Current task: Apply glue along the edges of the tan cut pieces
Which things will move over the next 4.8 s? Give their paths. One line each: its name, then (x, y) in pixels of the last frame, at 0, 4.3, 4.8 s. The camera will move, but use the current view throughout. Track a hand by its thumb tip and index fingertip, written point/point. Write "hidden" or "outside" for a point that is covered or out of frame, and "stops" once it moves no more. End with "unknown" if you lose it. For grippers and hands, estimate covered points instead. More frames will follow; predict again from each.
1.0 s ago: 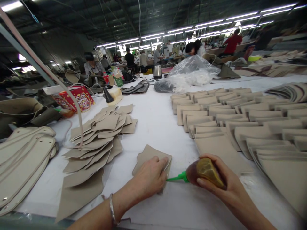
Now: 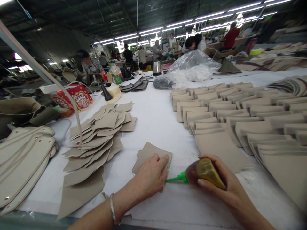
tan cut piece: (153, 162) (242, 163) (242, 163)
tan cut piece: hidden (155, 166) (162, 182)
left hand: (166, 168)/(169, 161) (137, 150)/(152, 148) (181, 173)/(189, 164)

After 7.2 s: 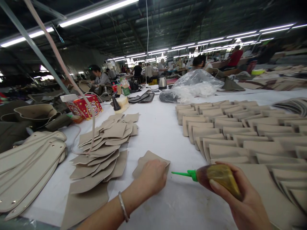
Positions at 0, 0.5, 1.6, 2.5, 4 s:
amber glue bottle with green nozzle: (215, 179) (197, 170) (199, 169) (197, 182) (198, 176)
left hand: (162, 174)/(166, 174) (161, 174)/(168, 173) (161, 174)/(169, 170) (161, 174)/(170, 167) (162, 174)/(171, 166)
right hand: (209, 179)/(216, 164) (189, 171)/(197, 156) (194, 170)/(201, 160) (192, 186)/(196, 171) (196, 174)/(200, 164)

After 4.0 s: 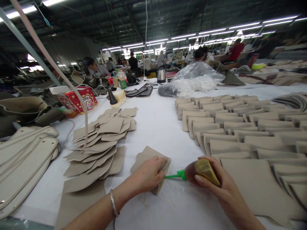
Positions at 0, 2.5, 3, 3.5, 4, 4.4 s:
amber glue bottle with green nozzle: (200, 172) hidden hidden (256, 191) (253, 191) hidden
tan cut piece: (151, 167) hidden hidden (264, 195) stops
tan cut piece: (81, 203) (82, 200) (81, 189) (170, 196) (158, 181) (157, 177)
left hand: (161, 171)/(170, 162) (76, 218)/(92, 191) (99, 184)/(110, 175) (173, 193)/(171, 180) (170, 207)/(170, 190) (165, 175)/(172, 168)

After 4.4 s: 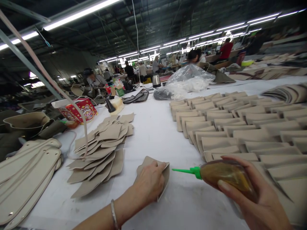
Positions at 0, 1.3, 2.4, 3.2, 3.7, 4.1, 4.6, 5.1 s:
amber glue bottle with green nozzle: hidden (196, 164) (197, 172) (199, 183) (198, 186) (200, 177) (202, 180) (201, 174)

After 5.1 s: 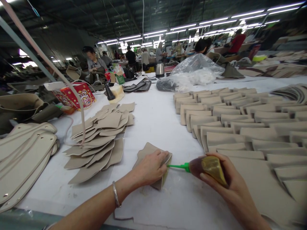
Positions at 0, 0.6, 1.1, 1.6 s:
amber glue bottle with green nozzle: (206, 169) (205, 180) (207, 181) (205, 170)
right hand: (202, 170)/(207, 157) (202, 180)/(204, 166) (204, 180)/(209, 167) (202, 168)/(208, 158)

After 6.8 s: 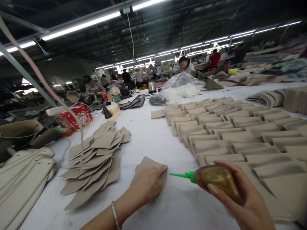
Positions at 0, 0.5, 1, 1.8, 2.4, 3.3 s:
amber glue bottle with green nozzle: (215, 181) (192, 172) (195, 173) (196, 178) (196, 184) (195, 189)
left hand: (156, 179)/(166, 168) (157, 180)/(167, 171) (160, 182)/(166, 174) stops
right hand: (210, 182)/(216, 165) (186, 176)/(191, 159) (189, 175)/(193, 160) (191, 177)/(194, 163) (192, 188)/(194, 171) (192, 190)/(195, 174)

